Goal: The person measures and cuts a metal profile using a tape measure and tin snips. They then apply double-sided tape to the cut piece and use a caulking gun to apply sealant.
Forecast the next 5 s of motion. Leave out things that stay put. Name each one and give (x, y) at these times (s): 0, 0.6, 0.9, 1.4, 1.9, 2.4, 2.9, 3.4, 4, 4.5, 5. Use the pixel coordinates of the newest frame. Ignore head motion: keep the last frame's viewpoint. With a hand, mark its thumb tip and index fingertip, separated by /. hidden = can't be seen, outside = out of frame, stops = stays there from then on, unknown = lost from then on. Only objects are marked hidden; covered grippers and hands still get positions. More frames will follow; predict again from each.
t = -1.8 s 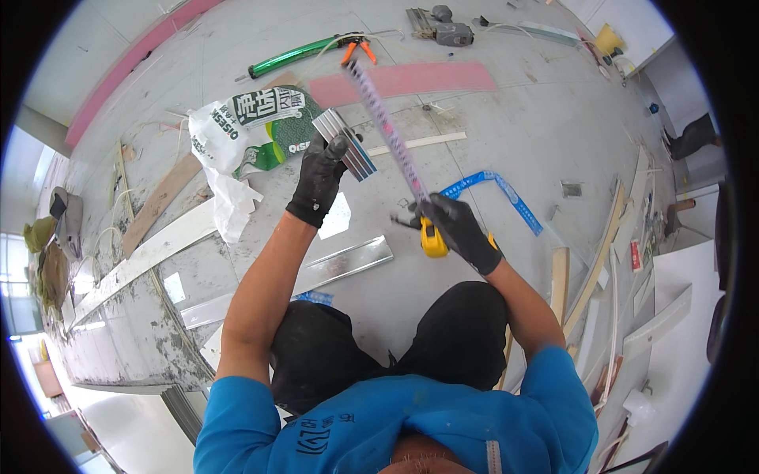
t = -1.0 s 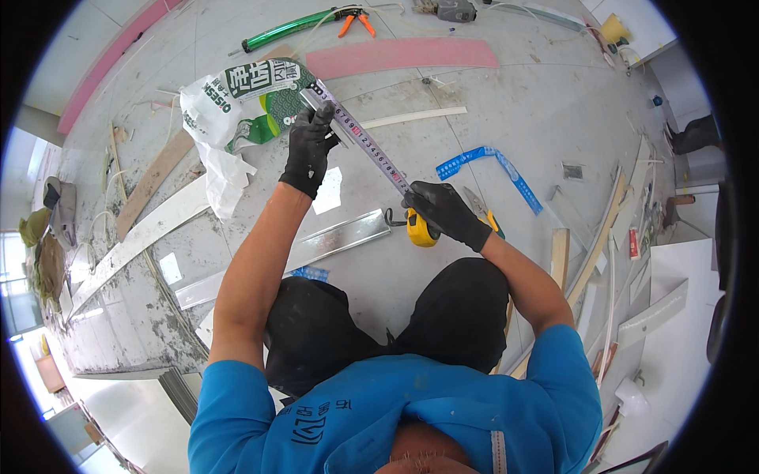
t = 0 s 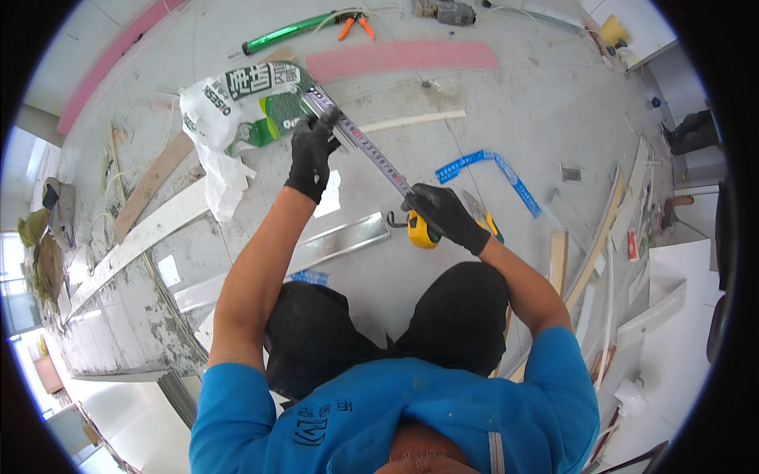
short shiny metal profile: (326, 117) (363, 150) (359, 160) (397, 198) (417, 237) (402, 153) (387, 138) (385, 141) (385, 156) (383, 141) (389, 174)
yellow tape measure: (422, 229) (449, 256) (455, 263) stops
yellow and green tin snips: (485, 219) (485, 219) (485, 219) (490, 199) (490, 174) (488, 189) (459, 184) (455, 170) (464, 163) (461, 167) (477, 158)
left hand: (337, 113)/(331, 116) (372, 175)/(346, 133) (367, 180)/(349, 138) (404, 208)/(407, 176) (403, 266)/(438, 220) (411, 185)/(392, 129) (401, 163)/(372, 114) (404, 165)/(369, 119) (396, 168)/(379, 135) (401, 167)/(372, 130) (394, 183)/(392, 137)
right hand: (411, 198)/(412, 204) (447, 259)/(446, 253) (451, 249)/(468, 232) (474, 220)/(475, 209) (466, 217)/(452, 188) (467, 214)/(477, 176) (458, 217)/(473, 172) (461, 206)/(472, 159) (482, 196)/(477, 150) (477, 198)/(471, 155) (481, 190)/(484, 145)

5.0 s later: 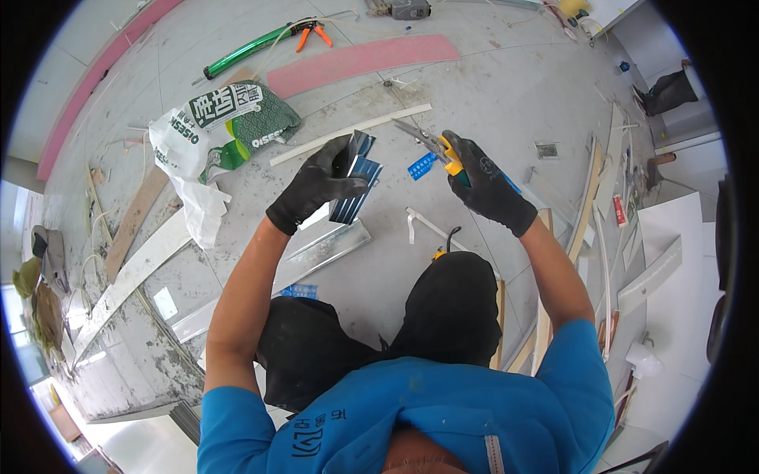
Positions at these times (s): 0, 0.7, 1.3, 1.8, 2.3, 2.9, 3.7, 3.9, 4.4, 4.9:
short shiny metal profile: (356, 178) (358, 189) (350, 208) (358, 175) (370, 179) (357, 177) (372, 186) stops
yellow and green tin snips: (439, 149) (415, 160) (406, 162) (411, 167) (425, 173) (424, 169) (416, 176) (417, 178) (417, 176) (444, 187)
left hand: (361, 187)/(355, 141) (321, 187)/(380, 161) (309, 187)/(366, 164) (340, 172)/(357, 156) (362, 164)/(366, 158) (353, 160)/(353, 163) (367, 172)/(366, 172) stops
right hand: (452, 179)/(449, 134) (448, 186)/(436, 139) (443, 178)/(429, 146) (437, 192)/(438, 152) (448, 202)/(442, 158) (449, 200)/(439, 159) (445, 200)/(435, 163) (441, 201)/(434, 166) (433, 199)/(428, 170) (447, 220)/(436, 218)

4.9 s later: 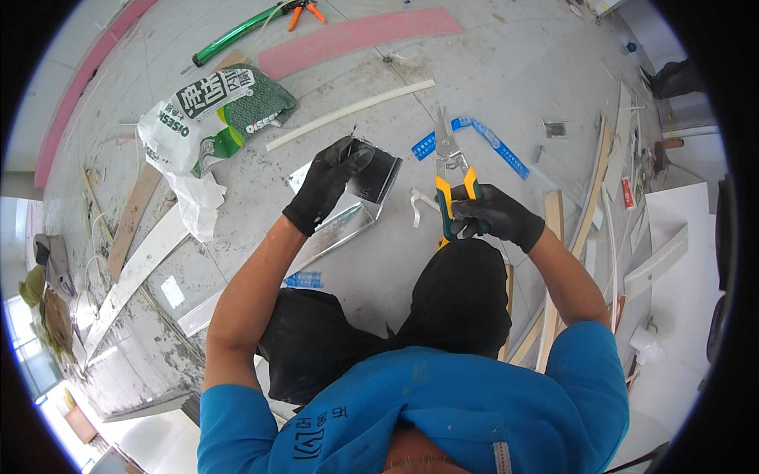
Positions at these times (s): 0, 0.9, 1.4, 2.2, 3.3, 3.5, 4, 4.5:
short shiny metal profile: (372, 173) (373, 169) (376, 172) (377, 170) (375, 177) (380, 182) (368, 176) (341, 184)
yellow and green tin snips: (452, 169) (432, 156) (424, 150) (424, 150) (422, 150) (425, 155) (479, 163) (481, 179)
left hand: (367, 152)/(371, 155) (365, 150)/(368, 148) (366, 151)/(368, 151) (371, 152)/(371, 150) (369, 156)/(370, 161) (375, 165)/(378, 166) (359, 153)/(368, 151) (329, 159)/(334, 158)
right hand: (455, 205)/(444, 203) (459, 178)/(449, 143) (461, 171)/(450, 132) (458, 170)/(449, 134) (449, 169)/(438, 137) (444, 173)/(440, 141) (472, 181)/(478, 185) (473, 193)/(478, 194)

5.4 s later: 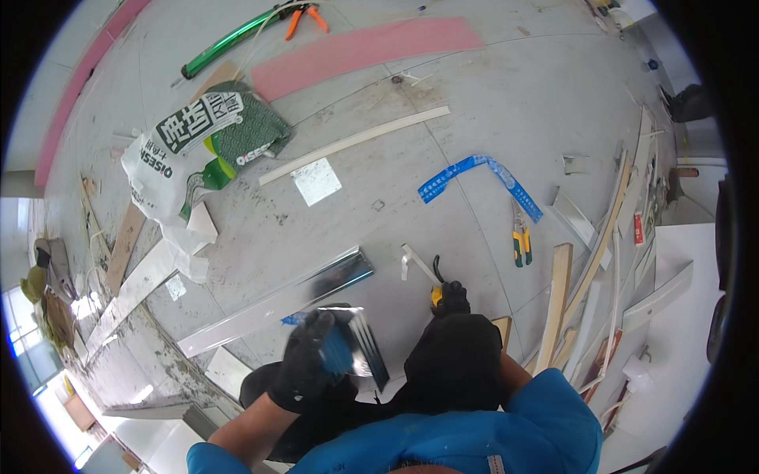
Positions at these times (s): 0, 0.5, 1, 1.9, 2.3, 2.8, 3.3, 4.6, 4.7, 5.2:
short shiny metal profile: (351, 346) (395, 391) (381, 382) hidden hidden hidden (682, 112) (611, 71) (611, 71) (617, 61)
yellow tape measure: (439, 296) (458, 256) outside hidden hidden hidden hidden (641, 90) (648, 94) (648, 94)
roll of double-sided tape: hidden hidden (605, 24) (605, 24) (605, 24) (605, 24) (605, 24) (608, 31) (609, 30) (632, 34)
left hand: (339, 326)/(353, 318) (382, 362)/(397, 365) (377, 365)/(388, 362) unknown
right hand: (434, 303)/(443, 289) (443, 279)/(450, 260) outside/(470, 473) unknown

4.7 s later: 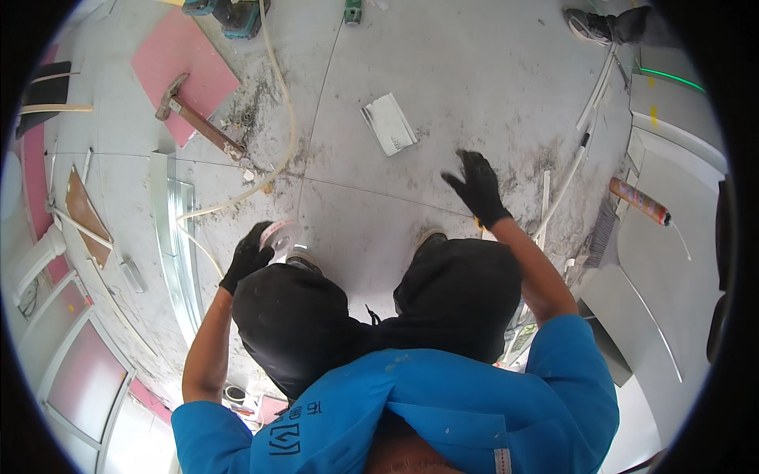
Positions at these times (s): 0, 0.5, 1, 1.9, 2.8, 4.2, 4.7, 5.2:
short shiny metal profile: (389, 124) (377, 132) (366, 152) stops
roll of double-sided tape: (277, 238) (308, 181) (288, 198) (159, 238) (151, 229) (361, 187) (357, 192) (353, 190)
left hand: (274, 248)/(274, 222) (299, 182)/(299, 154) (279, 194)/(224, 138) (248, 208)/(211, 150) (223, 170)/(195, 145) (362, 191)/(359, 162) (361, 189)/(361, 164) (356, 188)/(360, 169)
right hand: (443, 170)/(456, 151) (386, 128)/(392, 131) (306, 155)/(329, 142) (227, 116)/(257, 136) (231, 137)/(236, 94) (365, 100)/(368, 94) (363, 109)/(368, 82) (368, 159)/(362, 112)

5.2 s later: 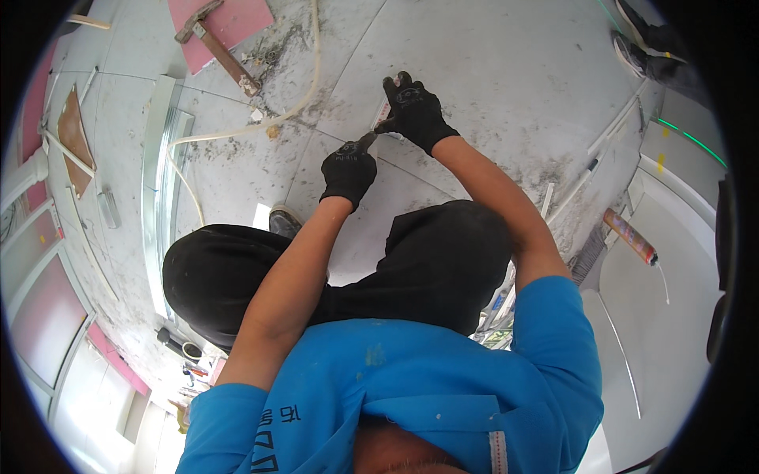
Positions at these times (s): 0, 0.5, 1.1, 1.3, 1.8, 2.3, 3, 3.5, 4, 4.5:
short shiny metal profile: (383, 116) (383, 116) (417, 122) (412, 119) (409, 117) (402, 116) (402, 116) (393, 112) (393, 105) (393, 105)
roll of double-sided tape: (365, 152) (346, 152) (377, 126) (378, 128) (375, 153) (372, 150) (359, 148) (355, 147) (363, 137) (371, 180)
left hand: (364, 154)/(371, 136) (341, 138)/(348, 120) (373, 136)/(371, 106) (378, 139)/(378, 113) (381, 163)/(399, 140) (374, 157)/(389, 137) (363, 155)/(376, 139) (351, 149)/(372, 138) (357, 146)/(366, 128) (381, 159)/(381, 152)
right hand: (382, 128)/(388, 81) (382, 111)/(394, 82) (421, 95)/(428, 86) (411, 117)/(407, 118) (431, 123)/(435, 125) (425, 114)/(448, 99) (403, 121)/(419, 100) (416, 110)/(413, 113) (387, 125)/(393, 115) (375, 123)/(383, 108)

